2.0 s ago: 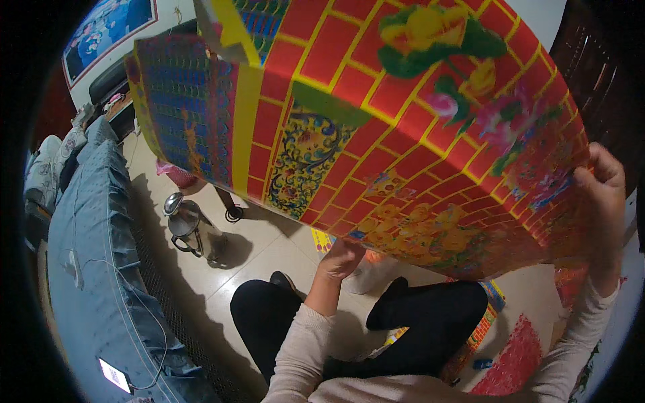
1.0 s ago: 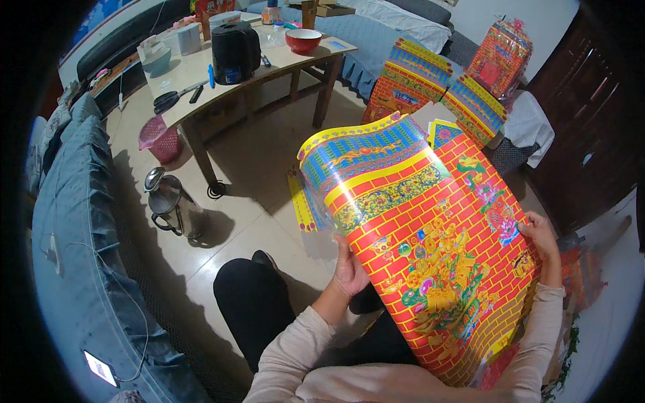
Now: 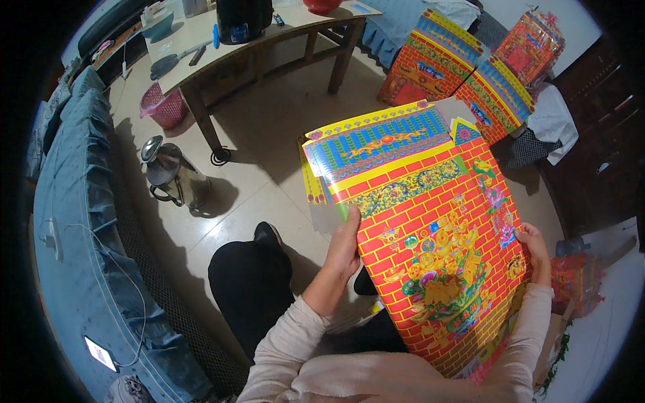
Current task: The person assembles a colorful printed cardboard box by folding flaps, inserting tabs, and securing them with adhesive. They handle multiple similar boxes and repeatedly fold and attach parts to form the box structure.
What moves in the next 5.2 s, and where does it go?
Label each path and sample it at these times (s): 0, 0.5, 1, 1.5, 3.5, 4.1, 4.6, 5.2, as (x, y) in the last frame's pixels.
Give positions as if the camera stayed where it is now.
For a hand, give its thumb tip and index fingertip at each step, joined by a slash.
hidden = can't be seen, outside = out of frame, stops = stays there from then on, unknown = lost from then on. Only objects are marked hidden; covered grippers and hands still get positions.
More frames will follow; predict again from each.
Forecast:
colorful printed cardboard box: (423, 237) (427, 236) (432, 230) (441, 249) (388, 244) (426, 300) (432, 315) (443, 319)
left hand: (352, 205)/(369, 207) (378, 239)/(384, 233) (395, 273)/(396, 255) (394, 292)/(401, 280) (289, 243)/(301, 235) (301, 308)/(284, 244) (363, 345)/(344, 328) (328, 348)/(319, 329)
right hand: (516, 230)/(514, 227) (521, 226)/(521, 224) (527, 222)/(527, 221) (529, 221)/(527, 218) (431, 272)/(424, 273) (500, 317)/(484, 265) (502, 303)/(492, 260) (504, 321)/(508, 259)

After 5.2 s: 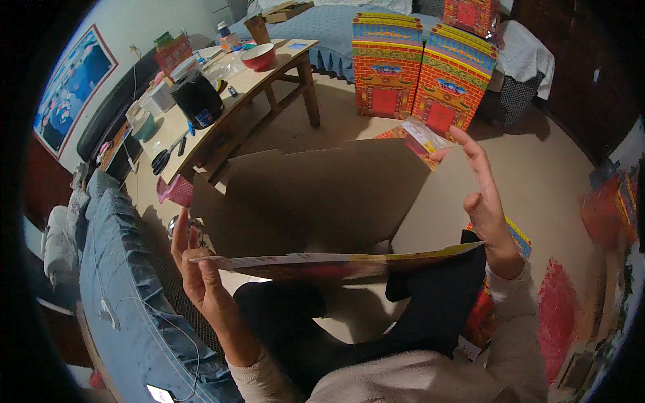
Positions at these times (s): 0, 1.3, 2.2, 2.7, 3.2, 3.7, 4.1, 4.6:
colorful printed cardboard box: (338, 217) (307, 229) (299, 234) (322, 231) (338, 224) (324, 228) (310, 230) (314, 230)
left hand: (201, 256)/(216, 255) (206, 260)/(223, 245) (224, 249)/(205, 229) (321, 294)/(319, 233) (313, 291)/(314, 234) (313, 295)/(311, 237) (296, 293)/(294, 257) (271, 297)/(268, 260)
right hand: (482, 202)/(456, 130) (445, 226)/(448, 202) (340, 238)/(329, 229) (348, 230)/(334, 219) (403, 201)/(395, 183) (411, 275)/(398, 215) (422, 265)/(421, 234) (446, 258)/(443, 234)

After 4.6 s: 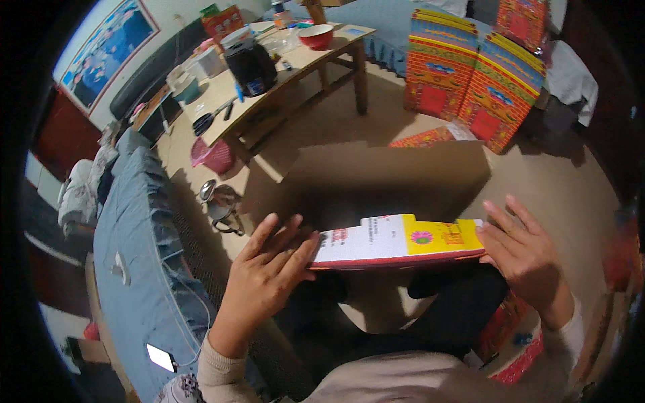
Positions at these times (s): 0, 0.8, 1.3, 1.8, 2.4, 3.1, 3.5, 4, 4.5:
colorful printed cardboard box: (368, 212) (390, 206) (392, 195) (388, 197) (383, 198) (376, 202) (377, 207) (383, 213) (381, 222)
left hand: (309, 274)/(316, 236) (393, 246)/(397, 216) (460, 173)/(453, 179) (457, 197)/(454, 191) (438, 200)/(441, 170) (270, 177)/(290, 167) (291, 191)/(291, 178) (286, 191)/(288, 172) (282, 188)/(291, 171)
right hand: (485, 258)/(486, 234) (485, 181)/(474, 158) (473, 192)/(459, 163) (467, 182)/(454, 169) (479, 199)/(474, 159) (473, 180)/(465, 163) (468, 176)/(460, 164) (469, 184)/(458, 164) (472, 182)/(456, 167)

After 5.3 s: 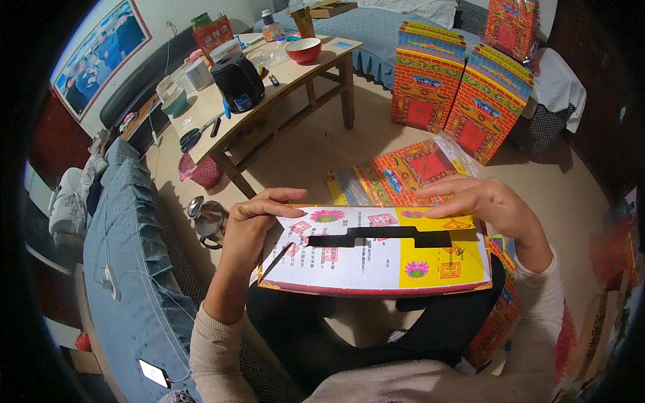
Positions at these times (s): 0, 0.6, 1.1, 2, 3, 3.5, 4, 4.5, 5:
colorful printed cardboard box: (375, 249) (377, 249) (378, 243) (368, 244) (382, 246) (393, 245) (394, 237) (392, 238) (396, 242)
left hand: (274, 224)/(294, 212) (282, 222)/(302, 215) (320, 241)/(310, 208) (305, 261)/(293, 223) (286, 261)/(278, 228) (355, 296)/(376, 265) (368, 296)/(404, 272) (368, 304)/(407, 279) (366, 301)/(407, 278)
right hand: (458, 220)/(431, 213) (412, 261)/(378, 238) (403, 243)/(372, 220) (343, 244)/(316, 236) (416, 231)/(383, 201) (434, 244)/(402, 204) (441, 240)/(411, 207) (443, 242)/(414, 219) (436, 239)/(408, 197)

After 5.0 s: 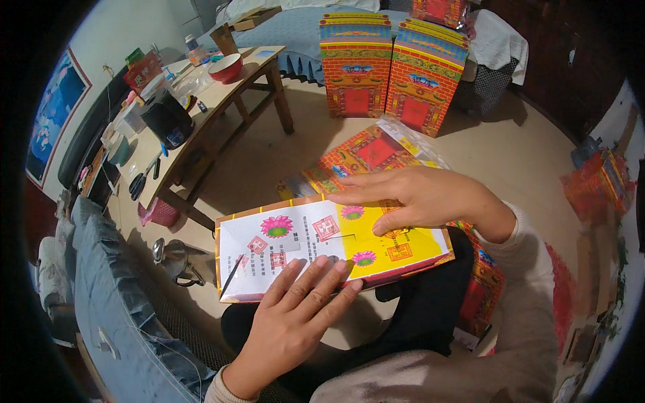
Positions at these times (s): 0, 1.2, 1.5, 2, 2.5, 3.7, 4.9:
colorful printed cardboard box: (335, 247) (338, 241) (337, 244) (337, 240) (330, 240) (329, 235) (316, 245)
left hand: (322, 311)/(354, 282) (332, 301)/(362, 279) (337, 301)/(366, 280) (339, 298)/(363, 276) (338, 297)/(359, 272) (312, 286)/(274, 250) (322, 294)/(319, 271)
right hand: (377, 234)/(337, 197) (399, 228)/(360, 179) (394, 230)/(361, 181) (396, 221)/(365, 184) (364, 225)/(343, 182) (391, 211)/(365, 180) (312, 229)/(300, 197)

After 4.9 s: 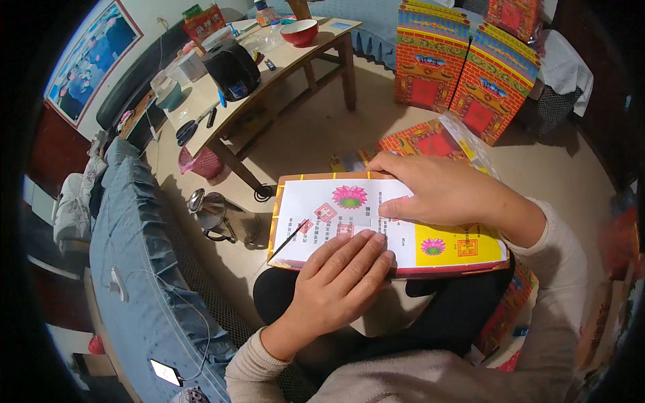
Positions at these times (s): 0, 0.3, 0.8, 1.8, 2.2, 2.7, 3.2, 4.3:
colorful printed cardboard box: (388, 227) (387, 229) (387, 232) (376, 235) (384, 235) (384, 239) (380, 241) (379, 237)
left hand: (380, 278)/(388, 255) (384, 281)/(388, 255) (389, 286)/(388, 257) (372, 287)/(382, 271) (380, 289)/(383, 266) (391, 294)/(386, 257) (392, 294)/(385, 263) (377, 293)/(370, 260)
right hand: (389, 209)/(379, 174) (394, 205)/(377, 176) (395, 211)/(381, 181) (382, 216)/(361, 182) (413, 220)/(371, 176) (419, 228)/(369, 179) (418, 229)/(364, 190) (399, 233)/(372, 175)

